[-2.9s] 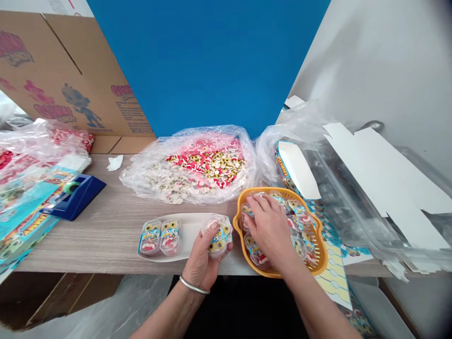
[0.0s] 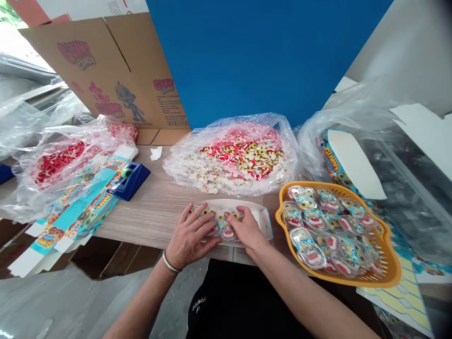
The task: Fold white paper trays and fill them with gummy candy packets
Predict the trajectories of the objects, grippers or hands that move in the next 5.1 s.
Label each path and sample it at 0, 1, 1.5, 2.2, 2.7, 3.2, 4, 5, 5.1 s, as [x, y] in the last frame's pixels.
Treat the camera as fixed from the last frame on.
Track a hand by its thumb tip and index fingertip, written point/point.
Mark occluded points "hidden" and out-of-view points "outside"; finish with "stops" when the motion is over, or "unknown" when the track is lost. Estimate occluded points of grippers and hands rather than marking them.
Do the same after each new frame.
left hand: [216, 239]/[221, 223] [220, 230]/[224, 215] [226, 241]/[231, 227] [228, 238]/[230, 219] [211, 227]/[208, 204] [213, 233]/[209, 206] [220, 237]/[222, 207] [218, 236]/[220, 209] [217, 232]/[220, 210]
right hand: [228, 213]/[233, 206] [238, 224]/[246, 205] [244, 223]/[244, 206] [234, 221]/[236, 213] [237, 223]/[241, 222] [227, 227]/[241, 213] [225, 224]/[231, 208] [231, 224]/[231, 229] [232, 226]/[232, 231]

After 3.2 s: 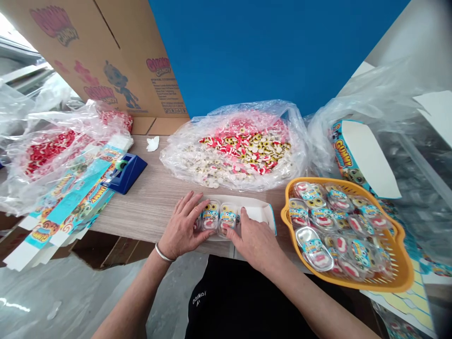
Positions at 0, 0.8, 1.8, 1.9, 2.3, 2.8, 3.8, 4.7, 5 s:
left hand: [213, 230]/[210, 202] [220, 235]/[223, 204] [219, 233]/[221, 205] [217, 229]/[221, 206] [217, 235]/[221, 210] [219, 234]/[219, 200] [220, 235]/[224, 203] [222, 231]/[226, 200] [221, 230]/[226, 199]
right hand: [229, 224]/[243, 209] [226, 221]/[233, 204] [232, 221]/[232, 226] [234, 223]/[233, 228] [233, 223]/[233, 220] [227, 212]/[225, 196] [237, 216]/[232, 204] [231, 205]/[227, 206] [240, 219]/[238, 215]

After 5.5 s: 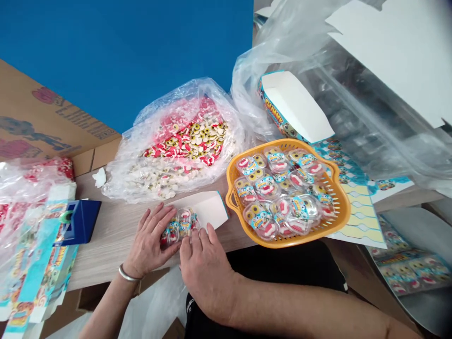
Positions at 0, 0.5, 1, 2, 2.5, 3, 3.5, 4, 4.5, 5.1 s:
left hand: [179, 238]/[176, 211] [182, 237]/[180, 210] [184, 237]/[191, 214] [183, 232]/[188, 211] [183, 232]/[186, 209] [184, 239]/[177, 207] [187, 246]/[172, 211] [171, 246]/[162, 221] [169, 244]/[159, 216] [168, 230]/[165, 216]
right hand: [183, 254]/[187, 235] [168, 263]/[187, 231] [172, 262]/[187, 232] [163, 259]/[184, 228] [166, 258]/[184, 233] [180, 251]/[189, 233] [185, 243]/[190, 227] [184, 228]/[179, 214] [184, 233]/[178, 215] [186, 239]/[174, 219]

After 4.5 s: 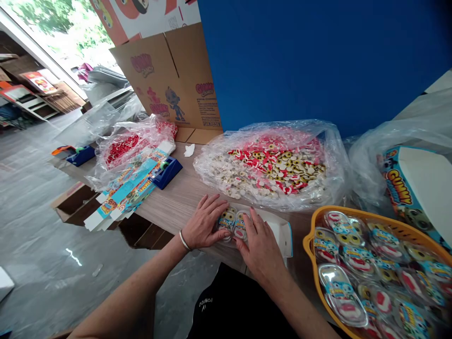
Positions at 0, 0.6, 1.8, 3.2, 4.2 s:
clear gummy candy packet: hidden hidden [379, 296] [257, 228] [259, 230]
left hand: [230, 237]/[230, 207] [231, 223]/[230, 209] [325, 285]/[344, 273] [249, 227]/[256, 224] [251, 237]/[258, 227]
right hand: [241, 236]/[242, 217] [238, 242]/[238, 218] [384, 297]/[367, 275] [274, 229]/[267, 221] [345, 219]/[351, 216]

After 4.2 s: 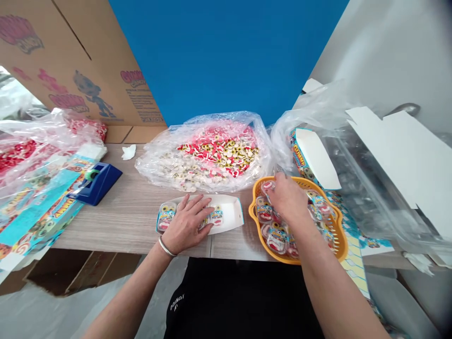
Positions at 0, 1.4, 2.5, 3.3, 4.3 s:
clear gummy candy packet: hidden [308, 234] [217, 211] stops
right hand: [271, 185]/[275, 182] [309, 235]/[300, 220] [220, 207]/[219, 206] [269, 200]/[265, 192] [274, 203]/[282, 203]

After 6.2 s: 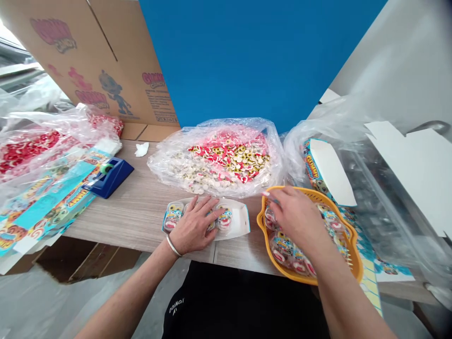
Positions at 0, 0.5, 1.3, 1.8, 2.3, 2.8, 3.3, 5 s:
clear gummy candy packet: [273, 202] [224, 220] stops
clear gummy candy packet: hidden hidden hidden [300, 252] [303, 252] [303, 243] [239, 216] [239, 221]
left hand: [213, 228]/[225, 212] [212, 228]/[221, 208] [212, 232]/[222, 209] [221, 231]/[227, 213] stops
right hand: [272, 202]/[267, 197] [240, 215]/[222, 204] [229, 217]/[229, 199] [228, 218]/[225, 201] [305, 249]/[297, 235] [297, 231]/[294, 236] [243, 205]/[240, 206] [234, 212]/[233, 211]

